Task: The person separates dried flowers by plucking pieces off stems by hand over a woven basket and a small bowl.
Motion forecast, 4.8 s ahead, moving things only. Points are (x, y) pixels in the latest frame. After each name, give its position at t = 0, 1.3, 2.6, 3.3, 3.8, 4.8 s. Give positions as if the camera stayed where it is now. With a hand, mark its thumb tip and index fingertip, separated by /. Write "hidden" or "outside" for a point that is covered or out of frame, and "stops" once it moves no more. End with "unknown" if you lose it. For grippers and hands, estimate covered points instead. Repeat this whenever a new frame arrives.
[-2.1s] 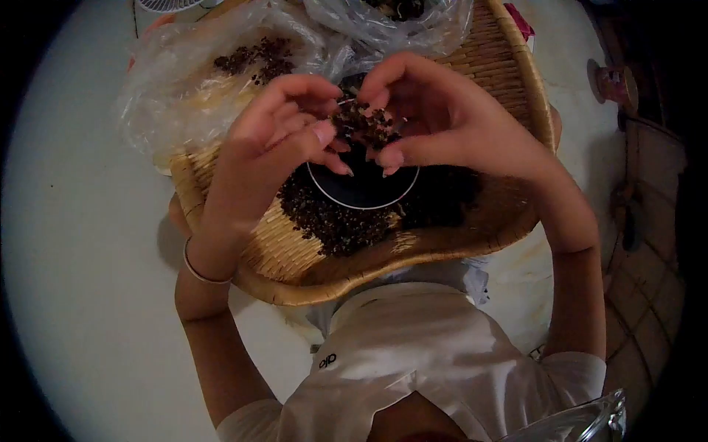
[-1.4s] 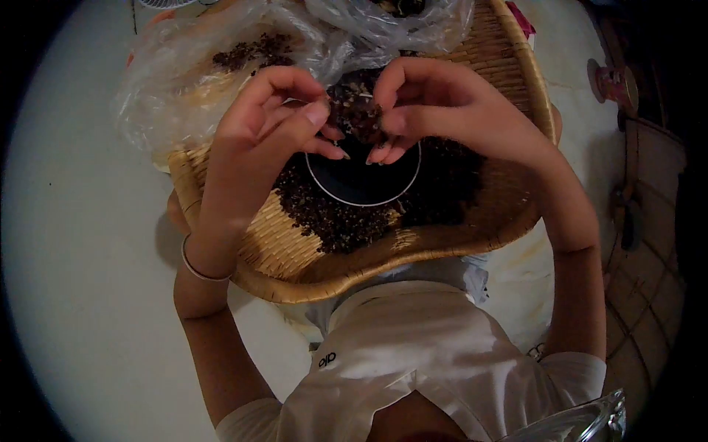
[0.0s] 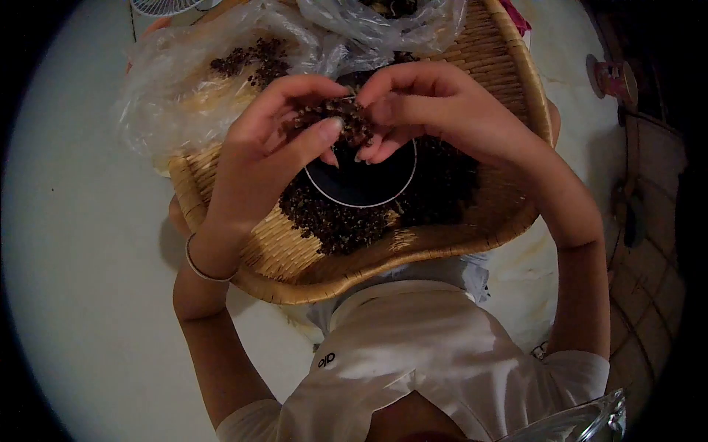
dark brown dried flower sprig: (338, 119) (341, 142) (346, 143) (338, 128) (339, 131) (343, 119)
left hand: (333, 127)/(336, 90) (334, 146)/(334, 86) (336, 153)/(343, 88) (327, 123)/(325, 83) (334, 129)/(329, 86) (333, 144)/(333, 92)
right hand: (379, 110)/(360, 114) (371, 131)/(373, 131) (375, 144)/(382, 120) (371, 139)/(372, 123) (365, 146)/(360, 133) (375, 125)/(360, 113)

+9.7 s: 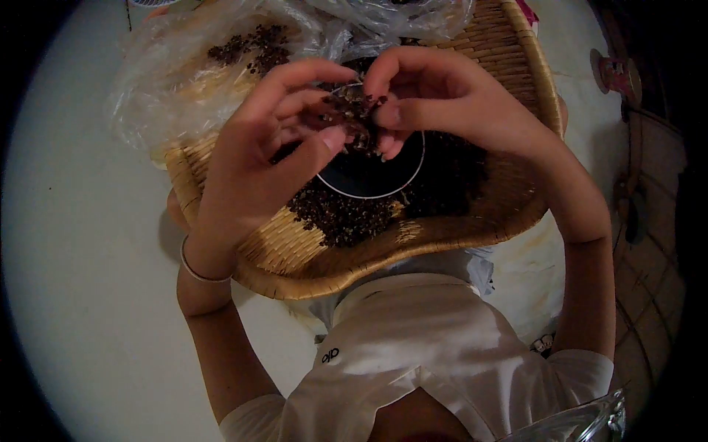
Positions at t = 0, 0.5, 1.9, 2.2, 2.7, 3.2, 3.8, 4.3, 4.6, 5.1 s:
dark brown dried flower sprig: (354, 114) (350, 122) (351, 111) (352, 113) (355, 103) (351, 103) (358, 109) (366, 125) (369, 127) (368, 130)
left hand: (337, 128)/(339, 73) (348, 133)/(346, 78) (325, 132)/(343, 117) (324, 133)/(346, 118) (330, 140)/(339, 116) (334, 141)/(345, 122) (324, 138)/(332, 115) (315, 126)/(334, 105) (315, 130)/(336, 114) (315, 129)/(331, 116)

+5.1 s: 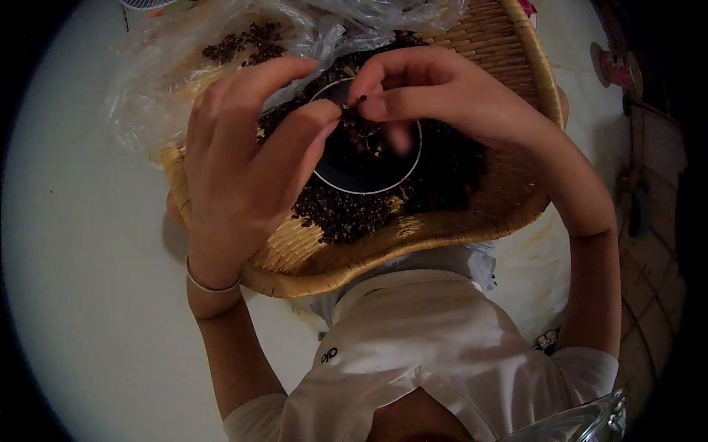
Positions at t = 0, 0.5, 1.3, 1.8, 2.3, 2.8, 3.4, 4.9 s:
dark brown dried flower sprig: (358, 124) (356, 125) (359, 127) (352, 118) (346, 116) (350, 117) (353, 119) (337, 113)
left hand: (304, 124)/(319, 110) (309, 127)/(321, 112) (317, 128)/(329, 109) (327, 127)/(326, 109) (335, 125)/(333, 100) (334, 125)/(334, 104) (331, 124)/(331, 106) (324, 121)/(319, 75)

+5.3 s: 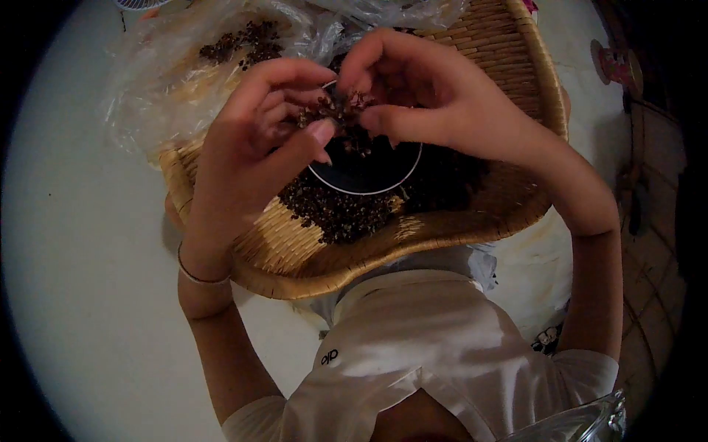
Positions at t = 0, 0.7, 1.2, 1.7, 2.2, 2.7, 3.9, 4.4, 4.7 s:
dark brown dried flower sprig: (337, 116) (340, 118) (350, 121) (350, 118) (351, 117) (354, 116) (354, 109) (371, 106) (369, 110)
left hand: (328, 126)/(321, 73) (336, 133)/(324, 74) (338, 139)/(331, 63) (336, 139)/(336, 71) (330, 132)/(335, 73) (343, 141)/(342, 74) (336, 134)/(331, 74) (333, 132)/(330, 127) (338, 133)/(334, 127)
right hand: (369, 124)/(349, 94) (368, 124)/(350, 95) (371, 116)/(352, 102) (374, 118)/(355, 101) (373, 114)/(354, 101) (373, 114)/(354, 101) (371, 108)/(351, 87) stops

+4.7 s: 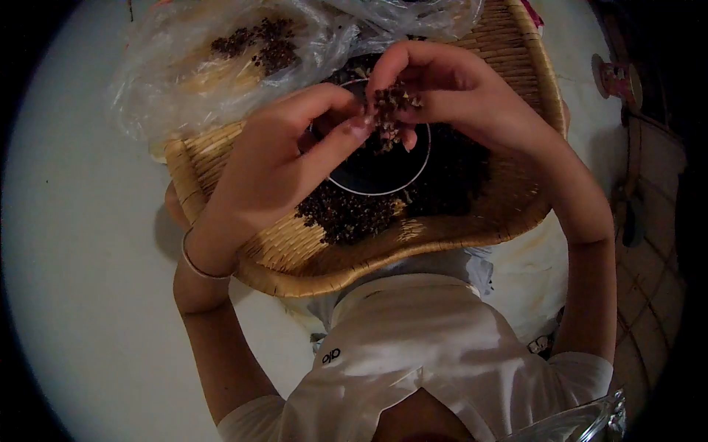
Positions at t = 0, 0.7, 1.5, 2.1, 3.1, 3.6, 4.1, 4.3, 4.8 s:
dark brown dried flower sprig: (392, 110) (391, 113) (387, 108) (391, 108) (386, 82) (359, 92) (338, 72) (341, 75) (341, 99)
left hand: (359, 130)/(354, 125) (356, 133)/(349, 122) (368, 152)/(363, 124) (366, 144)/(357, 127) (343, 139)/(343, 89) (350, 113)/(344, 99) (313, 93)/(321, 86) (316, 94)/(319, 82) (299, 123)/(295, 101)
right hand: (401, 107)/(374, 95) (398, 106)/(372, 95) (394, 107)/(377, 97) (399, 106)/(376, 95) (394, 92)/(379, 87) (392, 109)/(375, 94) (413, 57)/(365, 91) (411, 72)/(361, 94) (383, 145)/(350, 132)

